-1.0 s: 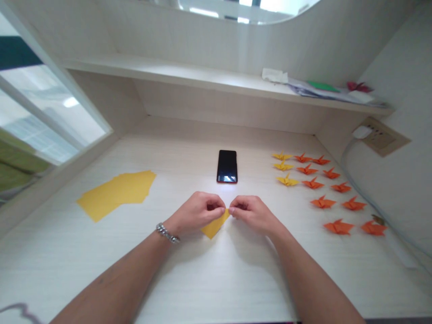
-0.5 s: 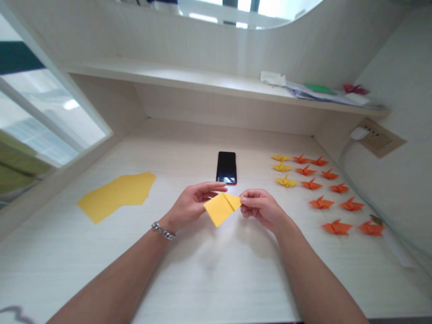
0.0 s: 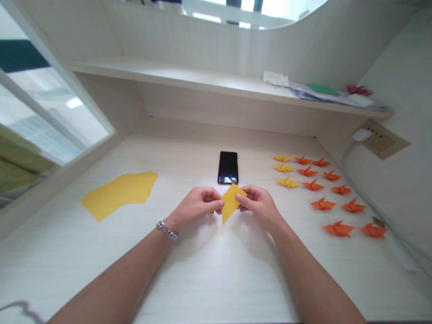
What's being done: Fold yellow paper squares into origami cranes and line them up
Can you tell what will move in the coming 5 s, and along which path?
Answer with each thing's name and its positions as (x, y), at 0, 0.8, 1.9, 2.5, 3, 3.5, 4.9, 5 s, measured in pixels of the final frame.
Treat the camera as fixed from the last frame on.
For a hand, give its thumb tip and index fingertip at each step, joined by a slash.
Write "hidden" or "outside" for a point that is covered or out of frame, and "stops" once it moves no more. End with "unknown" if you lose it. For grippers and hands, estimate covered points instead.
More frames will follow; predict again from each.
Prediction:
folded yellow origami paper: (230, 202) (224, 211) (224, 210) (223, 214) (222, 214) (220, 215) (224, 207) (222, 207)
right hand: (239, 194)/(237, 194) (235, 207)/(230, 202) (231, 203)/(233, 195) (230, 203)/(236, 194) (237, 194)/(239, 192) (232, 201)/(236, 196) (231, 199)/(231, 202) (231, 199)/(230, 203)

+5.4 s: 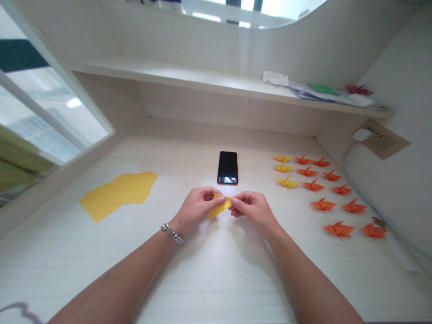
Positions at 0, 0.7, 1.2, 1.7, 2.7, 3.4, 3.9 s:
folded yellow origami paper: (220, 206) (220, 205) (224, 212) (215, 198) (230, 214) (234, 219) (230, 209)
left hand: (228, 199)/(225, 202) (226, 197)/(224, 203) (229, 205)/(227, 210) (218, 191)/(216, 194) (223, 206)/(226, 210) (224, 211)/(228, 203) (226, 202)/(226, 198)
right hand: (231, 200)/(231, 204) (233, 202)/(233, 206) (233, 210)/(230, 214) (239, 199)/(237, 200) (239, 202)/(239, 206) (236, 207)/(237, 210) (237, 196)/(237, 201)

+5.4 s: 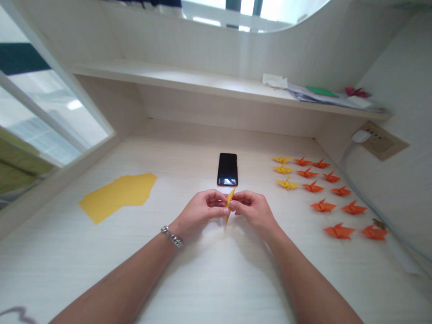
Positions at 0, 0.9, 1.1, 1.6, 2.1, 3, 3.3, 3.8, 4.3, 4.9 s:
left hand: (231, 213)/(228, 205) (232, 211)/(232, 202) (233, 212)/(233, 202) (222, 190)/(231, 195) (231, 202)/(233, 200) (227, 200)/(228, 202) (224, 196)/(226, 197) (226, 197)/(226, 195) (218, 188)/(220, 195) (224, 196)/(225, 196)
right hand: (231, 205)/(229, 199) (236, 203)/(231, 200) (235, 202)/(230, 199) (239, 202)/(229, 200) (239, 204)/(231, 198) (233, 202)/(235, 194) (231, 201)/(231, 195) (230, 200)/(228, 197) (232, 199)/(230, 198) (233, 198)/(231, 198)

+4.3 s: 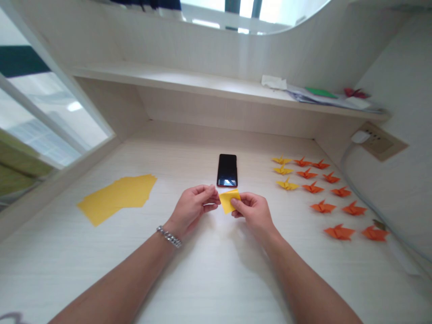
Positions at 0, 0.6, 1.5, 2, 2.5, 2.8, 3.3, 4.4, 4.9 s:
left hand: (218, 189)/(220, 197) (224, 197)/(225, 198) (230, 203)/(229, 200) (230, 203)/(228, 199) (232, 208)/(231, 204) (231, 206)/(230, 209) (229, 202)/(229, 202) (228, 201)/(228, 201) (227, 200)/(226, 198)
right hand: (231, 200)/(230, 200) (233, 199)/(231, 199) (234, 199)/(234, 192) (236, 199)/(233, 193) (234, 200)/(230, 196) (233, 201)/(229, 199) (229, 204)/(233, 196) (230, 202)/(230, 210) (225, 206)/(227, 213)

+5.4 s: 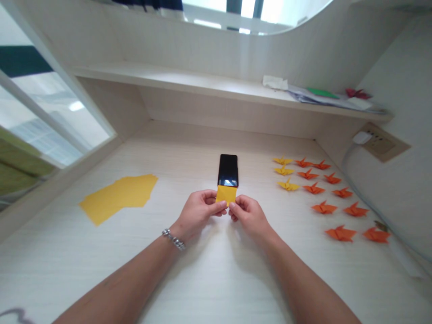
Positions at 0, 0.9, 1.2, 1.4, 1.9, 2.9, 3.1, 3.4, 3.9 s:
folded yellow origami paper: (226, 195) (228, 197) (228, 204) (226, 207) (230, 203) (227, 210) (227, 213) stops
right hand: (229, 204)/(232, 210) (227, 206)/(228, 211) (230, 201)/(235, 210) (232, 199)/(233, 207) (238, 194)/(234, 204) (231, 204)/(230, 204) (230, 207)/(228, 205) (230, 210)/(227, 205) (230, 212)/(228, 205)

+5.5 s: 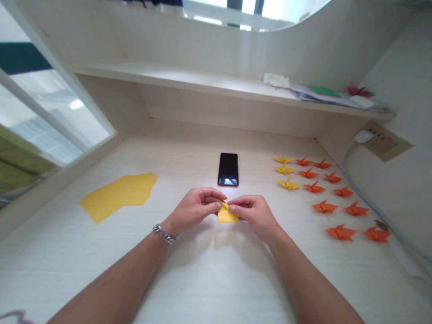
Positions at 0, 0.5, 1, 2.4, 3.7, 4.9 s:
left hand: (224, 206)/(227, 200) (223, 200)/(226, 196) (226, 206)/(224, 198) (226, 207)/(225, 200) (227, 205)/(224, 197) (219, 194)/(218, 185)

